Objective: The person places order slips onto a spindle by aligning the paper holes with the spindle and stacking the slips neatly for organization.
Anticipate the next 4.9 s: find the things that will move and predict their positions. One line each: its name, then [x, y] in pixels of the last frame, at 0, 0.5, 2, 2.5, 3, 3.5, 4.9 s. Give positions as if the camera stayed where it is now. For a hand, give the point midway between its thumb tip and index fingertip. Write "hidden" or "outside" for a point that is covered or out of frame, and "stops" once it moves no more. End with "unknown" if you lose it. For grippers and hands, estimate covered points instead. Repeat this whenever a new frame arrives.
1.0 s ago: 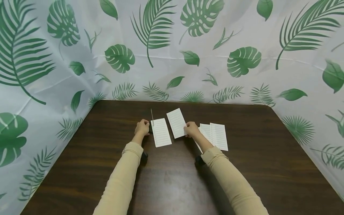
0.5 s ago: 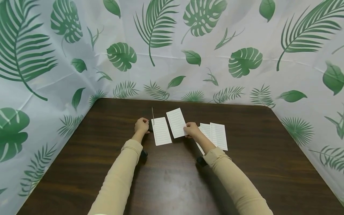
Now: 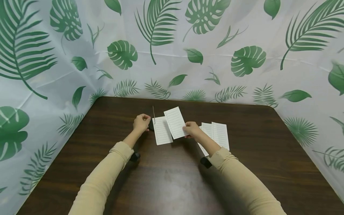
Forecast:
white lined order slip: [176, 122] [175, 120] [167, 112] [164, 108] [162, 110] [161, 110] [161, 114]
left hand: [156, 118] [164, 117] [165, 104] [162, 100] [160, 100] [160, 101] [159, 105]
right hand: [187, 128] [188, 126] [182, 120] [178, 116] [176, 117] [175, 119] [174, 122]

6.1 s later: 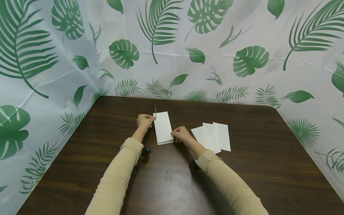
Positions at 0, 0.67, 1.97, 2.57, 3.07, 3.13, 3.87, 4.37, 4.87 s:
right hand: [177, 135] [178, 138] [180, 137] [178, 138] [178, 137] [178, 137] [180, 137] [194, 135] [214, 129]

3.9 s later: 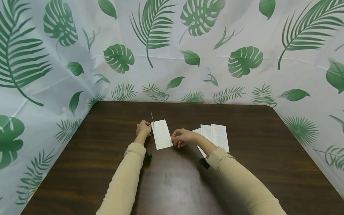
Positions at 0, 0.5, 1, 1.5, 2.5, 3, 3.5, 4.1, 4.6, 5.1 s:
white lined order slip: [220, 137] [220, 137] [220, 137] [220, 137] [220, 138] [220, 138] [220, 137] [221, 133] [220, 129] [218, 125]
right hand: [178, 139] [191, 137] [211, 130] [227, 135] [228, 137] [227, 138] [228, 137] [230, 134] [233, 129] [229, 128]

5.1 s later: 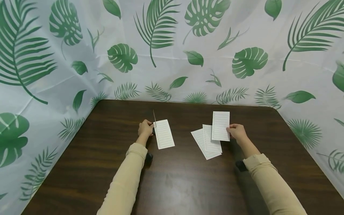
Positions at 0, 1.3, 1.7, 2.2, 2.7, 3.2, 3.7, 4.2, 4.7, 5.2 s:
white lined order slip: [221, 126] [197, 126] [190, 127] [186, 127] [181, 127] [175, 128] [169, 123] [166, 120] [162, 114] [162, 117]
left hand: [158, 124] [158, 124] [156, 123] [154, 118] [164, 121] [172, 123] [168, 118] [164, 112] [158, 107] [159, 109]
right hand: [232, 129] [207, 126] [201, 126] [197, 127] [192, 126] [186, 127] [181, 128] [178, 125] [175, 119] [175, 120]

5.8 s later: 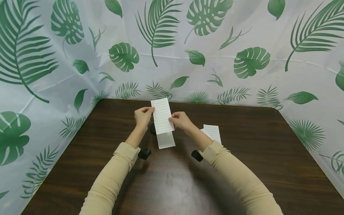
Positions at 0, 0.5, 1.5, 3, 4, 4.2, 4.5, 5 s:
white lined order slip: [162, 116] [162, 120] [164, 132] stops
left hand: [160, 108] [160, 112] [161, 124] stops
right hand: [175, 120] [175, 125] [177, 136] [179, 138] [185, 134] [190, 131] [203, 126] [215, 128]

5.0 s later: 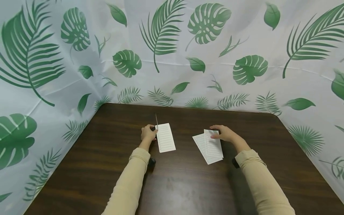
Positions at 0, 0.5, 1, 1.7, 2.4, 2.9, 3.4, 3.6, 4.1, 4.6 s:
white lined order slip: [213, 144] [213, 144] [214, 144] [215, 143] [215, 139] [212, 135] [207, 132] [205, 131] [200, 130] [188, 131]
left hand: [162, 128] [162, 128] [162, 128] [162, 128] [162, 127] [162, 128] [160, 126] [160, 126] [158, 124] [170, 126]
right hand: [215, 132] [220, 139] [219, 138] [220, 138] [225, 132] [221, 136] unknown

